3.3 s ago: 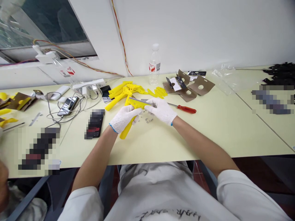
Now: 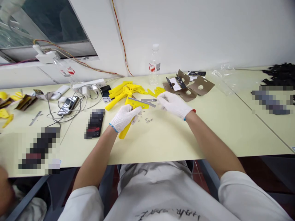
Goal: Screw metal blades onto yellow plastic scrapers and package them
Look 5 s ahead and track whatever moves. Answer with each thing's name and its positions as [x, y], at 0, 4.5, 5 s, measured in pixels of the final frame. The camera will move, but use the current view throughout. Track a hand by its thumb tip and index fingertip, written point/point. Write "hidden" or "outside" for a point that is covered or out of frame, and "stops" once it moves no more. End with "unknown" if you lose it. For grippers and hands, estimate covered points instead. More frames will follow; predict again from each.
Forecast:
yellow plastic scraper: [131, 113] hidden [123, 104]
grey metal blade: [141, 102] hidden [128, 98]
right hand: [154, 100]/[157, 102] [158, 113]/[161, 123] [158, 114]/[162, 116]

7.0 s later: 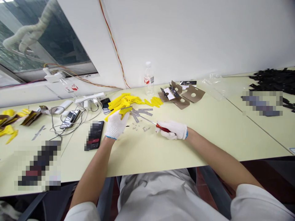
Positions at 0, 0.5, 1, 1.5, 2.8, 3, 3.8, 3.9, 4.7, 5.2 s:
right hand: [155, 122]/[157, 132] [155, 123]/[161, 126] [153, 124]/[158, 131] [153, 127]/[162, 127] [155, 123]/[162, 126] [154, 123]/[160, 127] [154, 128]/[161, 128] [155, 125]/[161, 127] [153, 124]/[156, 133] [155, 123]/[161, 127]

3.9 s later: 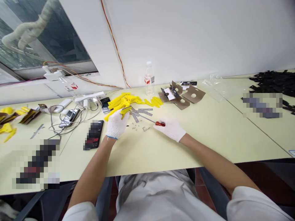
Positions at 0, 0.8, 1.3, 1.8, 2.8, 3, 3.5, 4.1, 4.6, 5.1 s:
right hand: [154, 126]/[161, 127] [153, 124]/[156, 133] [155, 124]/[161, 128] [153, 126]/[156, 135] [155, 124]/[159, 128] [153, 125]/[157, 133] [155, 125]/[161, 127] [153, 125]/[156, 134] [154, 127]/[161, 127] [154, 124]/[159, 129]

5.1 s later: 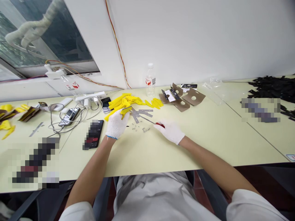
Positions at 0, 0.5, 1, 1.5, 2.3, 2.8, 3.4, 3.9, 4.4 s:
yellow plastic scraper: [122, 112] [122, 112] [122, 112] [122, 113] [123, 111] [124, 111] [124, 110] [129, 114] [133, 117]
grey metal blade: [127, 108] [127, 109] [127, 108] [128, 109] [128, 110] [130, 109] [133, 106] [139, 110] [144, 114]
red-handled screwdriver: [155, 123] [155, 125] [155, 123] [155, 127] [155, 125] [156, 126] [158, 117] [165, 114] hidden
left hand: [128, 111]/[126, 111] [129, 112]/[126, 110] [128, 112]/[126, 110] [129, 112]/[126, 110] [128, 113]/[126, 116] [130, 113]/[127, 115] [129, 114]/[128, 105] [132, 116]/[132, 112] [136, 120]/[136, 113]
right hand: [154, 125]/[159, 130] [152, 129]/[159, 132] [155, 125]/[159, 129] [153, 126]/[156, 134] [155, 126]/[158, 133] [153, 127]/[160, 134] [158, 119]/[163, 126] [168, 116]/[169, 118] [151, 117]/[150, 117]

